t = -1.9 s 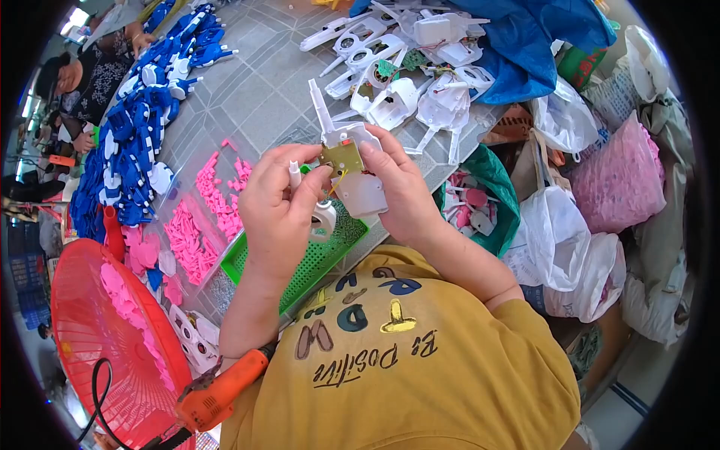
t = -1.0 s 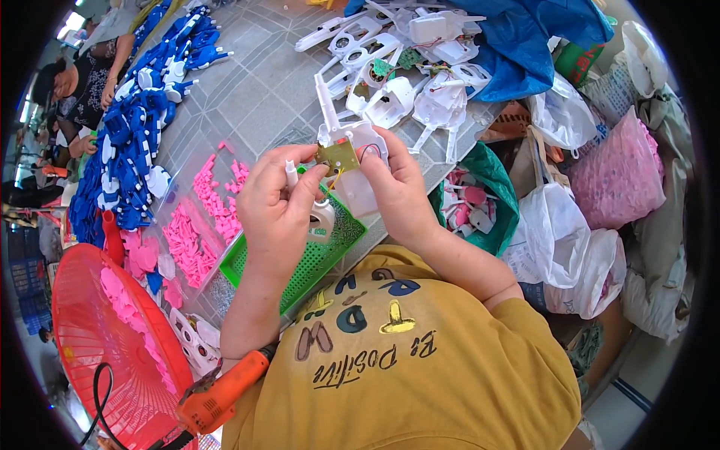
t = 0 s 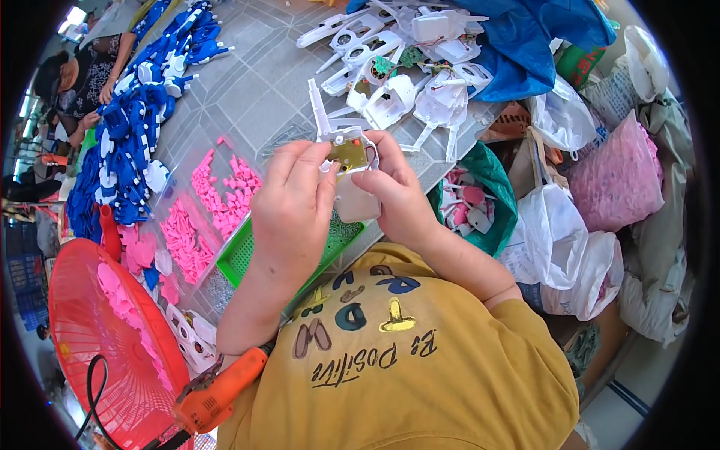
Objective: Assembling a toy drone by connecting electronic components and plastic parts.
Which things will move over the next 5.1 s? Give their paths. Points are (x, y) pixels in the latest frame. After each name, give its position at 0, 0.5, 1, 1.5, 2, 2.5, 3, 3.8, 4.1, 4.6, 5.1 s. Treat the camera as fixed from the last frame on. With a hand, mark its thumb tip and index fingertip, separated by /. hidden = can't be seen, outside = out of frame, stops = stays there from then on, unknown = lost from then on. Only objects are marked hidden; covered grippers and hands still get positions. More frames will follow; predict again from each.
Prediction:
white toy housing with circuit board: (354, 171) (357, 171) (357, 179) (356, 185) (351, 192) (338, 201) (324, 200) (301, 218) stops
white toy cover with speaker: hidden hidden hidden hidden hidden (294, 197) (275, 197) (267, 229) (270, 226) stops
orange electric screwdriver: (219, 391) (219, 391) (219, 391) (219, 391) (219, 391) (219, 391) (183, 372) (191, 336) (195, 337) (200, 341) (197, 357)
left hand: (329, 168)/(323, 149) (334, 175)/(329, 150) (332, 173)/(326, 147) (333, 174)/(322, 151) (325, 175)/(324, 154) (263, 188)/(239, 145) (201, 379)/(179, 326) (230, 308)/(214, 298) (234, 310)/(218, 300) (237, 313)/(220, 299) (235, 324)/(212, 314)
right hand: (355, 177)/(349, 141) (354, 167)/(355, 144) (366, 171)/(355, 146) (359, 159)/(348, 148) (359, 165)/(352, 152) (349, 176)/(347, 165) (341, 176)/(334, 166) (310, 193)/(308, 188) (309, 196)/(305, 188) stops

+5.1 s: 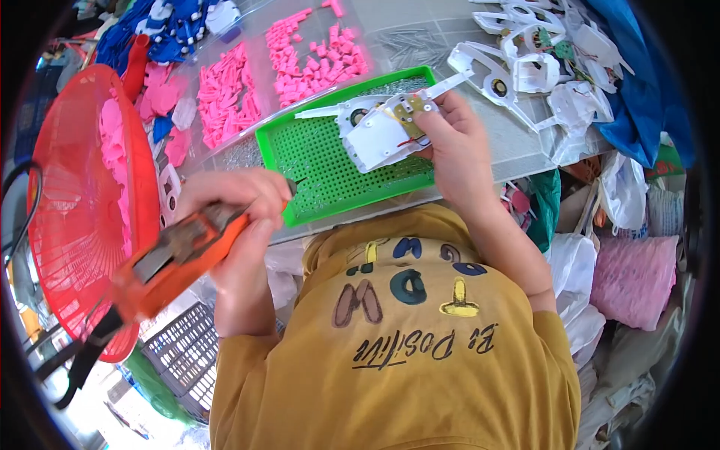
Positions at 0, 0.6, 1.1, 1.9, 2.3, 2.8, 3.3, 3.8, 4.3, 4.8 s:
white toy housing with circuit board: (391, 129) (396, 122) (397, 120) (397, 138) (439, 157) (449, 168) (443, 168) (441, 165) (445, 167) (451, 149)
white toy cover with speaker: (353, 114) (362, 108) (361, 106) (363, 120) (398, 159) (403, 127) (405, 123) (408, 145) hidden hidden
orange electric screwdriver: (183, 256) (332, 194) (303, 201) (192, 290) (288, 362) (240, 316) stops
left hand: (269, 223)/(237, 194) (398, 192)/(386, 114) (409, 184)/(386, 128) (292, 336)/(320, 243) (195, 290)/(380, 284) (435, 124)/(441, 111) (432, 119)/(431, 111) (421, 94)/(424, 79) (436, 121)/(431, 93) (442, 124)/(435, 86)
right hand: (419, 111)/(410, 94) (410, 111)/(400, 96) (412, 117)/(399, 100) (418, 121)/(404, 97) (445, 123)/(439, 106) (442, 132)/(429, 116) (446, 129)/(428, 119) (448, 129)/(432, 120) (448, 133)/(436, 119) (449, 144)/(448, 126)

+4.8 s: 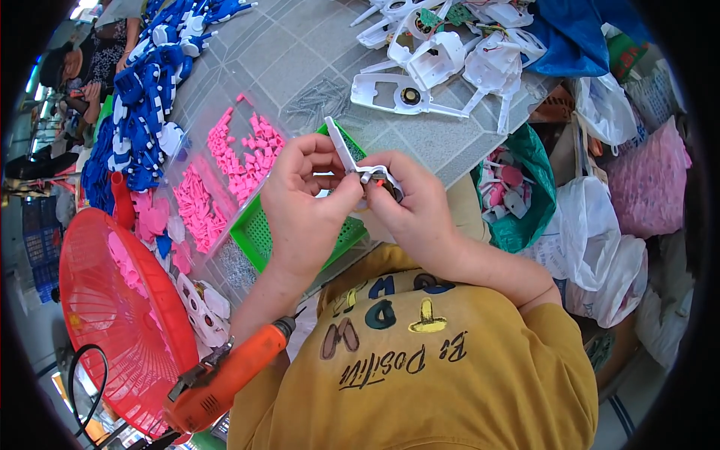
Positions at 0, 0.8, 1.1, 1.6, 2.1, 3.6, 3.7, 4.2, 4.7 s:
white toy housing with circuit board: (374, 189) (380, 208) (382, 208) (383, 208) (391, 216) (389, 213) stops
left hand: (352, 173)/(333, 142) (351, 167)/(340, 145) (353, 165)/(342, 143) (346, 165)/(342, 139) (344, 186)/(346, 171) (340, 177)/(324, 146) (342, 176)/(323, 144) (350, 177)/(331, 152) (347, 166)/(330, 142)
right hand: (371, 184)/(365, 168) (375, 178)/(364, 169) (371, 180)/(361, 170) (372, 176)/(362, 168) (370, 185)/(357, 183) (370, 183)/(356, 179) (370, 183)/(356, 179) (369, 188)/(360, 184) (371, 183)/(360, 176)

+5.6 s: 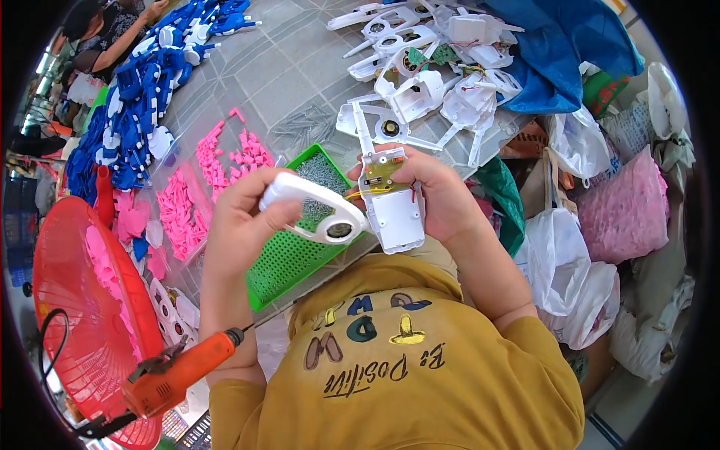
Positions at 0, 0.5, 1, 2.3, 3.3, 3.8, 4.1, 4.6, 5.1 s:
white toy housing with circuit board: (391, 202) (373, 204) (371, 177) (353, 209) (379, 215) (379, 212) (375, 204) (384, 201) (374, 208)
white toy cover with speaker: (315, 210) (301, 233) (365, 235) (369, 258) (391, 264) (388, 260) (384, 258) (391, 255) (383, 261)
left hand: (299, 207)/(296, 181) (278, 183)/(290, 167) (337, 222)/(332, 199) (256, 132)/(260, 130) (268, 145)/(271, 118) (279, 125)/(286, 95) (292, 142)/(313, 131) (273, 178)/(281, 169) (273, 247)/(276, 238)
right hand: (398, 174)/(363, 155) (367, 186)/(345, 161) (364, 175)/(354, 135) (356, 162)/(321, 177) (385, 176)/(351, 182) (382, 166)/(349, 174) (383, 159)/(346, 163) (391, 153)/(352, 162) (387, 146)/(342, 164)

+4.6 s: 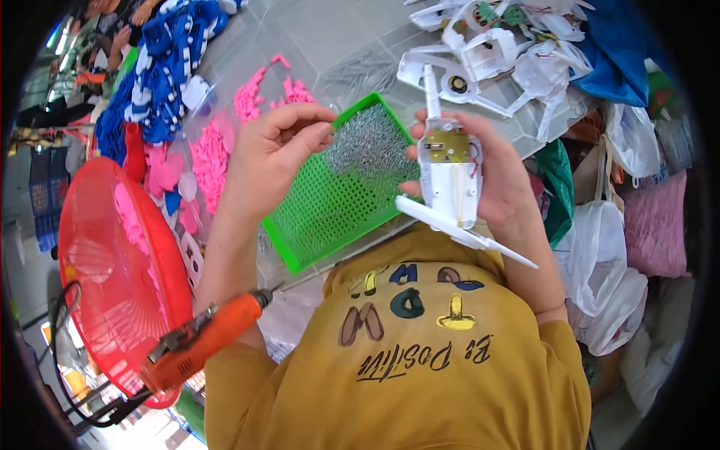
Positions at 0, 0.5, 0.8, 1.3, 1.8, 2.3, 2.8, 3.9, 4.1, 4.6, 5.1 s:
white toy housing with circuit board: (450, 166) (438, 173) (420, 183) (416, 204) (417, 204) (417, 204) (414, 205) (414, 206) (411, 208) (389, 224) (379, 225)
white toy cover with speaker: (452, 228) (442, 235) (432, 244) (432, 260) (430, 263) (432, 262) (428, 263) (422, 263) (419, 265) (402, 276) (395, 276)
orange electric screwdriver: (202, 342) (202, 342) (202, 342) (202, 342) (202, 342) (202, 342) (202, 342) (202, 342) (183, 326) (169, 287) (196, 288)
small metal spring: hidden hidden (341, 169) (372, 154) (377, 131) (384, 137) (383, 139) (388, 134) (384, 132) (355, 151) (342, 157)
left hand: (323, 130)/(332, 119) (317, 206)/(321, 196) (330, 179)/(331, 167) (370, 156)/(374, 119) (369, 135)/(366, 118) (369, 135)/(372, 119) (367, 133)/(370, 117) (205, 194)/(250, 166) (200, 349)/(176, 290) (223, 284)/(217, 228) (258, 259)/(238, 236)
right hand: (462, 113)/(416, 118) (458, 104)/(404, 118) (426, 119)/(382, 134) (398, 144)/(374, 159) (404, 145)/(376, 156) (396, 150)/(378, 166) (398, 148)/(374, 158) (388, 153)/(377, 164) (387, 154)/(376, 164) (365, 166)/(358, 179) (351, 171)/(343, 182)

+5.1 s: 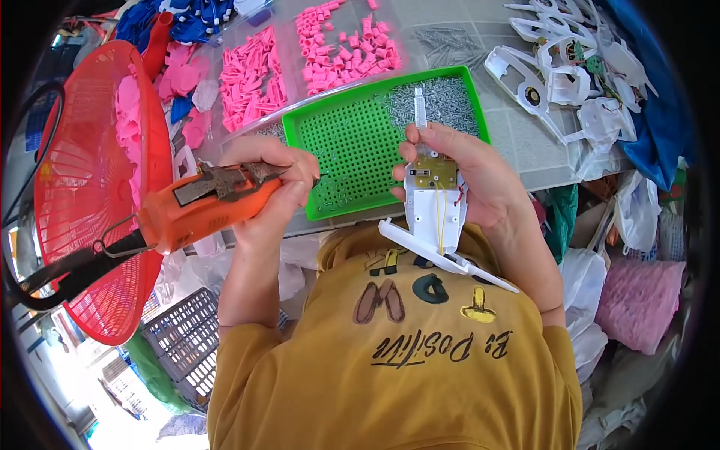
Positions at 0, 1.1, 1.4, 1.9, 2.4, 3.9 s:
white toy housing with circuit board: (434, 195) (431, 194) (429, 193) (429, 193) (428, 195) (520, 161)
white toy cover with speaker: (434, 253) (434, 255) (434, 255) (432, 254) (428, 256) (506, 233)
orange electric screwdriver: (212, 204) (286, 213) (289, 195) (280, 193) (266, 195) (189, 285)
left hand: (295, 189)/(281, 153) (382, 209)/(385, 113) (402, 183)/(400, 92) (415, 181)/(405, 99) (433, 172)/(422, 112) (502, 44)/(502, 31)
right hand: (425, 129)/(411, 137) (418, 131)/(402, 139) (416, 130)/(399, 137) (416, 130)/(399, 138) (417, 131)/(401, 141) (544, 165)/(498, 121)

